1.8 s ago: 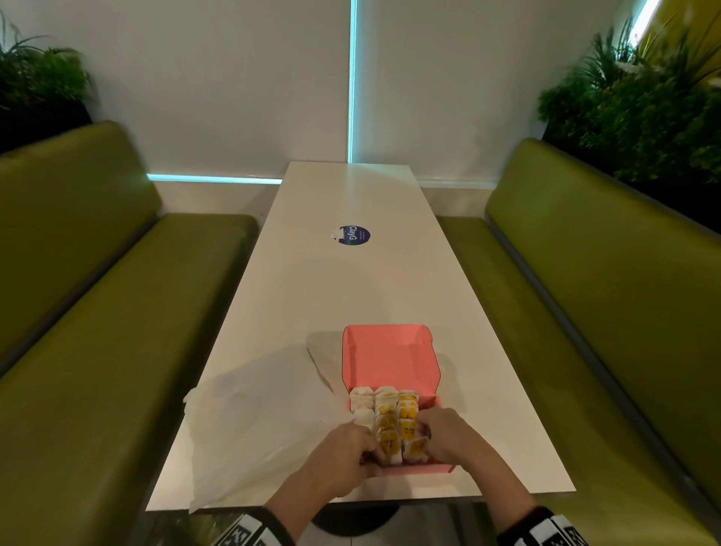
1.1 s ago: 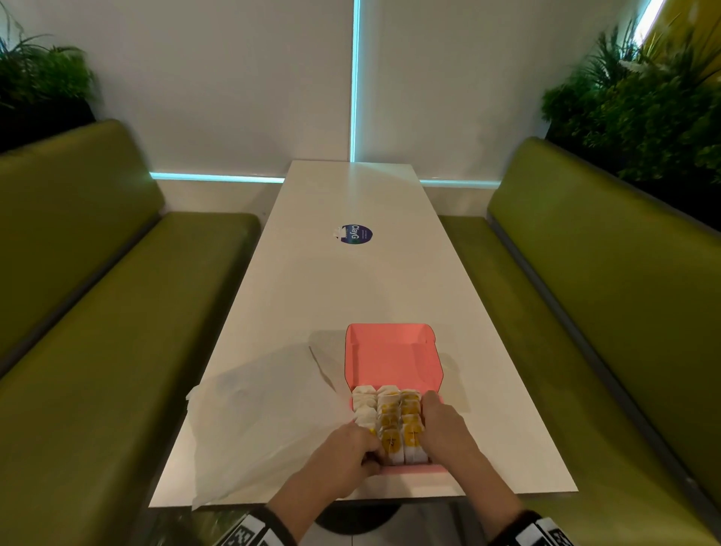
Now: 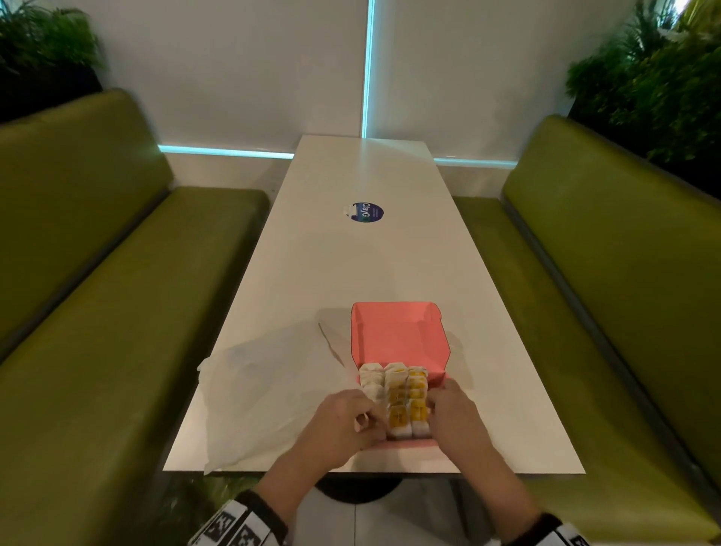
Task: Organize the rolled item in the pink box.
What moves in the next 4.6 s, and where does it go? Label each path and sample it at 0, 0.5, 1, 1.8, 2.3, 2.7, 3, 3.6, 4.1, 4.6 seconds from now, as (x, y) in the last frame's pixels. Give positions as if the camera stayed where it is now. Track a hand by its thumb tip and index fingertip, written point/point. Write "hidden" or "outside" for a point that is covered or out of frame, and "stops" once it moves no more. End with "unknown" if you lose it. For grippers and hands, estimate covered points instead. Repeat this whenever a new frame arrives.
translucent white plastic bag: (270, 390) (270, 390) (278, 375) (286, 378) (275, 378) (271, 385) (276, 376) stops
bunch of tea bags with yellow tags: hidden hidden hidden hidden (270, 396) (326, 370) (353, 363) (348, 368) (369, 370) (365, 371)
left hand: (386, 431)/(388, 422) (289, 454)/(289, 432) (261, 430)/(264, 365) (271, 442)/(265, 375) (270, 451)/(263, 380) (281, 428)/(288, 403) (265, 407)/(272, 401) (333, 335)/(341, 317) (384, 362)/(385, 348) (371, 380)/(377, 355)
right hand: (423, 397)/(418, 389) (310, 430)/(297, 422) (292, 387)/(291, 370) (270, 412)/(273, 392) (280, 393)/(276, 387) (330, 375)/(323, 367) (356, 365)/(349, 357) (349, 371)/(347, 362) (381, 345)/(379, 350) (403, 340)/(398, 342)

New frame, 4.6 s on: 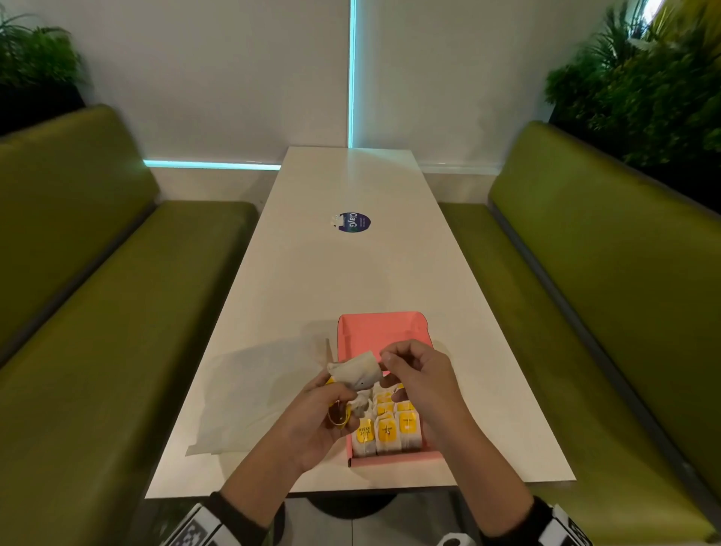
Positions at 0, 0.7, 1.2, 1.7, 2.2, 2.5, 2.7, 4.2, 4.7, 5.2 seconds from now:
bunch of tea bags with yellow tags: (350, 386) (344, 397) (338, 391) (333, 399) (336, 378) (336, 378) (319, 372) (339, 384) (341, 389) (352, 394)
tea bag with yellow tag: hidden (372, 367) (379, 359) (395, 353) (378, 377) (390, 357) (372, 388) (387, 367) (391, 361) (389, 359)
left hand: (356, 396)/(362, 369) (358, 397)/(364, 363) (347, 363)/(349, 371) (359, 376)/(349, 384) (364, 368)/(365, 373) (365, 367)/(367, 363) (350, 354)/(334, 377) (371, 374)/(371, 370) (368, 377)/(368, 384) (379, 385)/(377, 387)
right hand: (387, 353)/(382, 356) (376, 356)/(372, 357) (386, 357)/(379, 352) (393, 351)/(391, 342) (385, 363)/(377, 346) (397, 345)/(404, 349) (380, 385)/(388, 383) (381, 365)/(387, 363) (392, 354)/(389, 354) (390, 351)/(389, 352)

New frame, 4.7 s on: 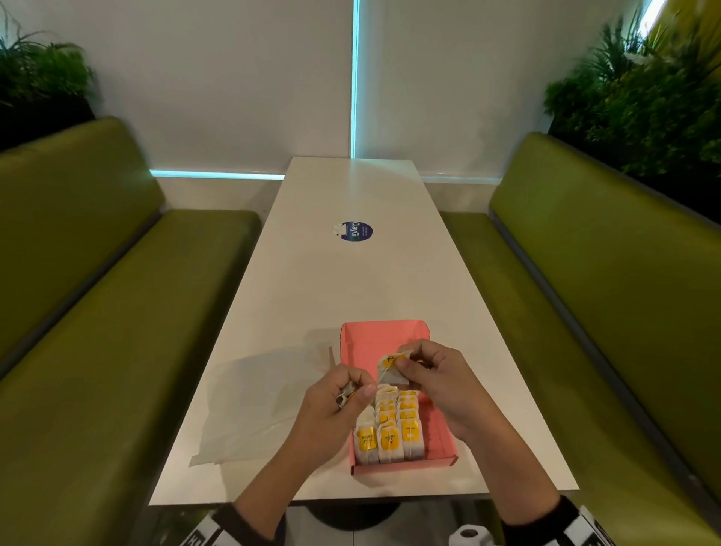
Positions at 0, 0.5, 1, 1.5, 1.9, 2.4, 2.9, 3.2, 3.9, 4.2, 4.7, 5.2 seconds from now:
bunch of tea bags with yellow tags: (345, 395) (355, 400) (350, 400) (342, 398) (346, 391) (372, 405) hidden hidden hidden hidden hidden (358, 406)
tea bag with yellow tag: (393, 368) (391, 366) (387, 369) (385, 360) (382, 368) (418, 385) (426, 442) (422, 446) (411, 435) (410, 434) (409, 435) (413, 440)
left hand: (371, 384)/(371, 391) (382, 391)/(380, 394) (375, 386)/(367, 388) (370, 389)/(362, 388) (380, 383)/(385, 374) (397, 402)/(398, 387) (402, 437)/(397, 415) (403, 431)/(397, 411) (386, 419)/(391, 415) (380, 430)/(383, 416) (378, 433)/(384, 413) (373, 417)/(373, 378)
right hand: (394, 361)/(391, 361) (393, 358)/(392, 359) (387, 359)/(384, 359) (388, 361)/(395, 366) (383, 367)/(392, 374) (411, 388)/(412, 385) (421, 447)/(427, 445) (413, 449)/(423, 449) (414, 425)/(410, 417) (410, 419)/(417, 399) (406, 427)/(406, 408) (398, 413)/(394, 404)

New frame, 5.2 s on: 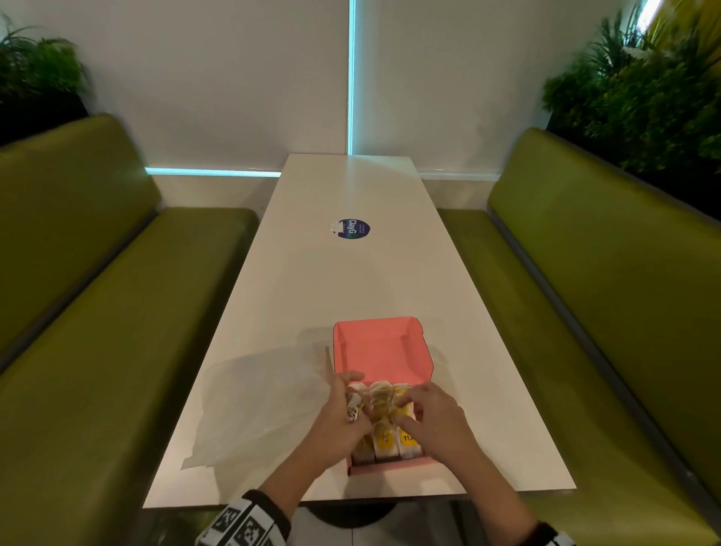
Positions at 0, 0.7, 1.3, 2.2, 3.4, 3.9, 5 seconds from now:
bunch of tea bags with yellow tags: (355, 406) (349, 397) (331, 389) (352, 402) (347, 392) (363, 414) (349, 412)
tea bag with yellow tag: hidden (375, 384) (388, 375) (387, 397) (392, 373) stops
left hand: (370, 417)/(369, 379) (370, 391)/(374, 380) (355, 378)/(357, 358) (382, 398)/(386, 392) (367, 376)/(373, 376) (387, 400)/(392, 395) (361, 383)/(374, 379)
right hand: (395, 413)/(391, 404) (380, 384)/(386, 387) (390, 393)/(394, 391) (393, 385)/(393, 373) (396, 372)/(395, 377) (395, 368)/(390, 371) (388, 378)/(388, 378)

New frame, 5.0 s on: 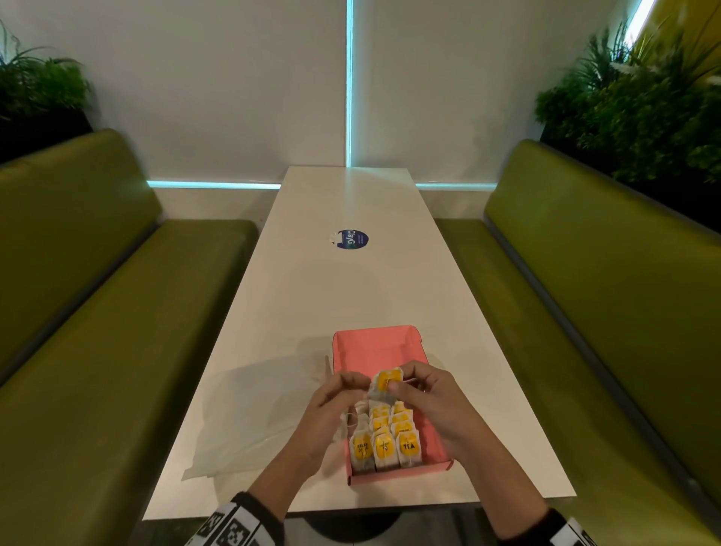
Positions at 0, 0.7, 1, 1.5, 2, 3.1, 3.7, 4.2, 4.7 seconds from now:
bunch of tea bags with yellow tags: (348, 420) (360, 409) hidden hidden hidden hidden hidden hidden hidden
tea bag with yellow tag: (386, 384) (410, 377) (426, 416) (424, 446) (420, 454) (417, 458) (418, 459) (418, 462) (410, 449)
left hand: (359, 391)/(372, 387) (387, 411)/(385, 392) (414, 450)/(404, 432) (425, 448)/(411, 436) (414, 447)/(400, 433) (405, 442)/(397, 423) (400, 439)/(394, 423) (404, 440)/(399, 425) (382, 446)/(380, 439)
right hand: (386, 386)/(386, 386) (406, 377)/(412, 380) (428, 414)/(432, 416) (418, 444)/(434, 447) (423, 456)/(431, 456) (411, 455)/(423, 459) (407, 474)/(412, 464) (414, 467)/(415, 467) (413, 435)/(407, 435)

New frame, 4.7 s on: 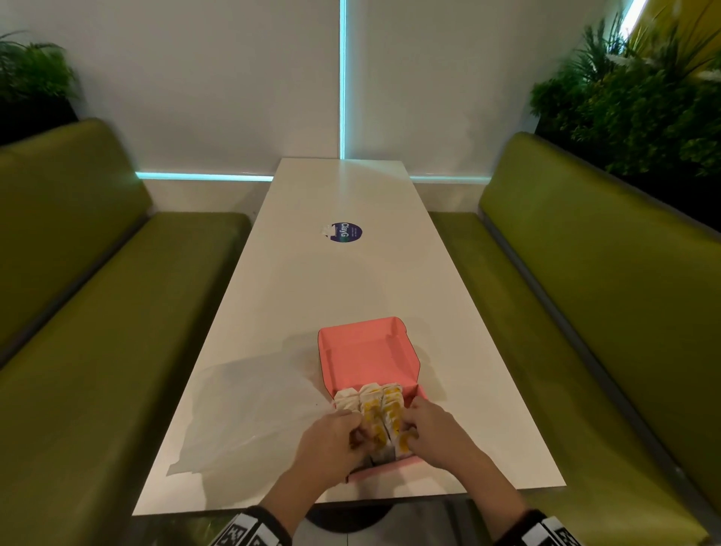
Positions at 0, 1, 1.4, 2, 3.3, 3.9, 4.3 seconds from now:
tea bag with yellow tag: hidden hidden hidden hidden (368, 402) (385, 426) (372, 407)
left hand: (374, 439)/(372, 432) (366, 449)/(367, 442) (367, 451)/(367, 441) (366, 430)/(365, 428) (362, 385)/(367, 394) (375, 389)/(383, 378) (371, 395)/(371, 374)
right hand: (405, 428)/(400, 428) (395, 426)/(395, 422) (397, 426)/(398, 414) (398, 416)/(402, 409) (371, 399)/(378, 394) (377, 407)/(382, 404) (374, 403)/(377, 399)

